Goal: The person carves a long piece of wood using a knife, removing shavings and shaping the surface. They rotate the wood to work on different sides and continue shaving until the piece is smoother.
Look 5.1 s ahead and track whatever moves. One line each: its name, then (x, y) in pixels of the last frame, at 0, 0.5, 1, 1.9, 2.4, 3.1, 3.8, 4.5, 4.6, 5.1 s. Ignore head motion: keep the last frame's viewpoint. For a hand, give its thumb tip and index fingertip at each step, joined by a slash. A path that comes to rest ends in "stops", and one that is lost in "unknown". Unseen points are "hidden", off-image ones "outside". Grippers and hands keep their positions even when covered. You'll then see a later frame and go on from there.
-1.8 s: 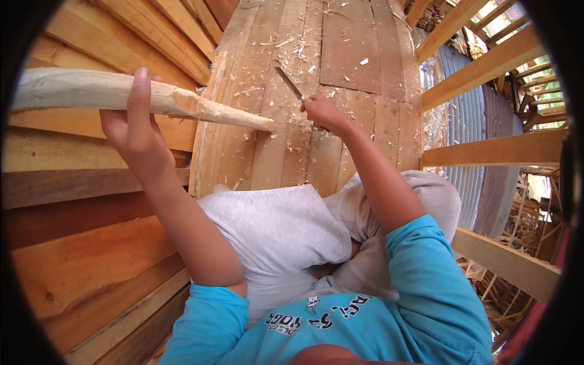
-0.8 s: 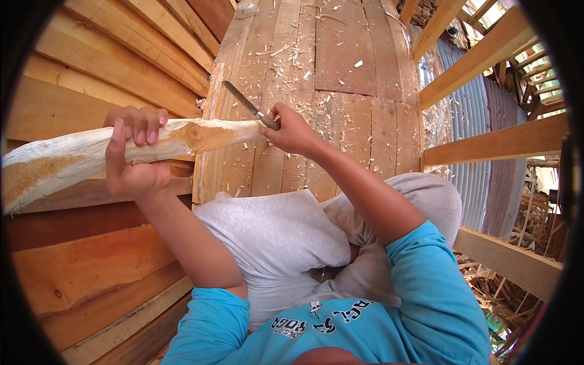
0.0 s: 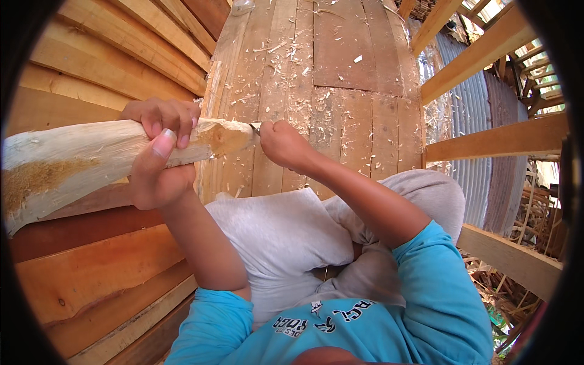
long peeled wooden pole: (141, 146) (140, 143) (144, 145) (139, 148) (136, 146) (136, 143) (135, 153) (142, 153) (135, 159) (141, 152)
knife with dark handle: (255, 129) (276, 126) (238, 124) (255, 130) (248, 116) (255, 124) (261, 118) (283, 128) (262, 128) (255, 122)
left hand: (164, 147)/(152, 130) (152, 151)/(142, 129) (144, 145)/(133, 130) (155, 151)/(142, 134) (136, 135)/(130, 113) (104, 134)/(125, 126) (130, 153)/(129, 142) (123, 161)/(120, 151) (117, 168)/(116, 158) (112, 155)/(113, 146)
right hand: (270, 125)/(272, 145) (284, 134)/(287, 147) (263, 129)/(266, 153) (275, 134)/(275, 150) (259, 126)/(267, 146) (262, 128)/(271, 145) (272, 127)/(280, 144) (281, 132)/(293, 148) (270, 133)/(283, 154) (266, 130)/(277, 151)

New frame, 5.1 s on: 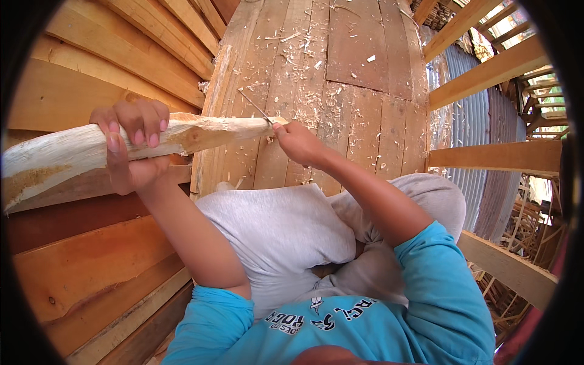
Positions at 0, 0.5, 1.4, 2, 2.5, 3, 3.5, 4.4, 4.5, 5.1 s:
long peeled wooden pole: (146, 139) (145, 134) (146, 134) (150, 134) (152, 128) (143, 129) (146, 138) stops
knife with dark handle: (263, 114) (263, 122) (265, 118) (275, 124) (276, 120) (254, 120) (247, 121) (258, 122) (237, 116) (276, 119)
left hand: (113, 140)/(114, 129) (112, 123)/(118, 117) (112, 124)/(114, 120) (112, 123)/(116, 121) (113, 107)/(115, 112) (148, 83)/(134, 97) (122, 118)/(112, 122) (124, 116)/(112, 119) (124, 117)/(112, 121) (127, 109)/(115, 117)
right hand: (274, 124)/(284, 146) (270, 128)/(282, 150) (273, 124)/(282, 146) (280, 127)/(286, 147) (279, 128)/(285, 150) (264, 130)/(273, 153) (260, 127)/(268, 149) (265, 125)/(275, 146) (262, 127)/(272, 147) (273, 125)/(280, 145)

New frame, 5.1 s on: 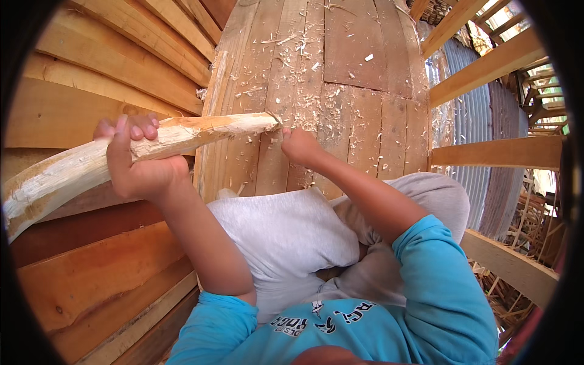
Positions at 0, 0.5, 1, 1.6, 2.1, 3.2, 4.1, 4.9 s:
knife with dark handle: (276, 120) (270, 120) (263, 120) (271, 117) (274, 117) (270, 112) (285, 112) (281, 94)
left hand: (122, 121)/(112, 129) (121, 121)/(113, 127) (121, 121)/(115, 129) (121, 121)/(115, 131) (121, 121)/(114, 133) (128, 124)/(120, 133) (123, 135)/(110, 146) (123, 137)/(111, 148)
right hand: (273, 127)/(280, 146) (271, 128)/(277, 146) (268, 128)/(276, 147) (274, 129)/(280, 150) (285, 127)/(296, 138) (276, 121)/(284, 137) (285, 110)/(304, 126) (290, 100)/(293, 125)

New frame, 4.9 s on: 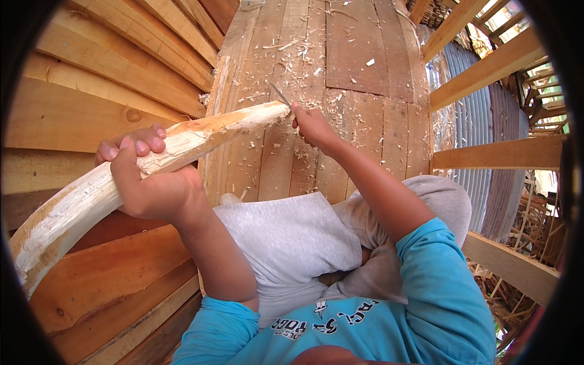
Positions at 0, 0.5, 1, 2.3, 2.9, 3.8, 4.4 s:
long peeled wooden pole: (153, 156) (153, 155) (152, 155) (145, 143) (119, 120) (147, 11) (160, 22)
knife with dark handle: (285, 99) (289, 104) (288, 96) (250, 100) (242, 100) (246, 74) (260, 70)
left hand: (128, 140)/(116, 151) (131, 141)/(119, 151) (129, 140)/(116, 151) (132, 118)/(130, 128) (145, 87)/(138, 93) outside outside/(168, 1)
right hand: (294, 105)/(297, 130) (293, 106)/(307, 124) (296, 114)/(292, 122) (263, 120)/(267, 125) (256, 118)/(256, 125) (266, 86)/(258, 111) (295, 81)/(287, 96)

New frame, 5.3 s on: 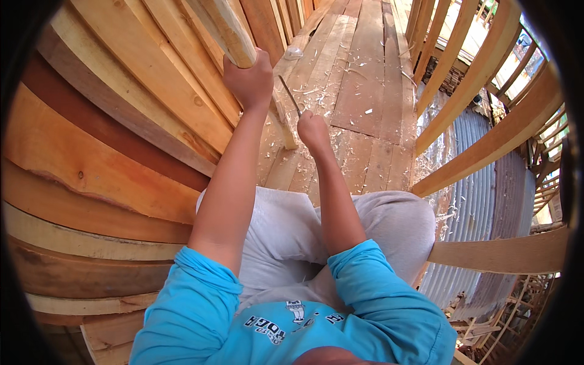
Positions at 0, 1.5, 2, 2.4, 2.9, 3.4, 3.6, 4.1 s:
long peeled wooden pole: (242, 57) (246, 51) (197, 72) (229, 91) (258, 105) (263, 109) stops
knife with dark handle: (295, 103) (292, 111) (269, 111) (269, 111) (273, 106) (275, 108) stops
thin curved wooden stick: hidden hidden hidden (188, 241) (186, 261) (186, 272) stops
left hand: (260, 49)/(252, 49) (261, 42)/(253, 42) (219, 59)/(211, 62) (204, 132)/(172, 95) (193, 256)/(192, 242) (199, 304)/(200, 283) stops
right hand: (309, 112)/(307, 124) (296, 119)/(294, 132) (270, 123)/(278, 114) (269, 121)/(277, 113) (268, 118)/(275, 112) (269, 116)/(275, 116) (270, 117)/(275, 119) (271, 117)/(276, 121)

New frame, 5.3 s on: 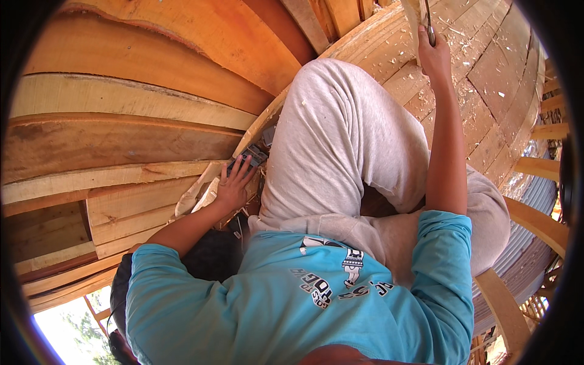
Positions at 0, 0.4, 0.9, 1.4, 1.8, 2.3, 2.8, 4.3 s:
long peeled wooden pole: (412, 16) (412, 14) (411, 14) (411, 13) (409, 13) (409, 13) (407, 12) outside
knife with dark handle: (429, 21) (428, 21) (428, 21) (428, 21) (426, 21) (426, 21) (425, 21) (484, 45)
left hand: (244, 188)/(254, 167) (241, 190)/(248, 169) (236, 197)/(240, 174) (234, 199)/(237, 174) (233, 198)/(237, 172) (232, 198)/(237, 172) (232, 198)/(238, 172) outside
right hand: (420, 29)/(424, 27) (419, 29)/(424, 28) (419, 29)/(424, 27) (418, 29)/(423, 28) (418, 30)/(422, 27) (418, 29)/(422, 26) (417, 29)/(422, 26) (489, 63)/(480, 76)

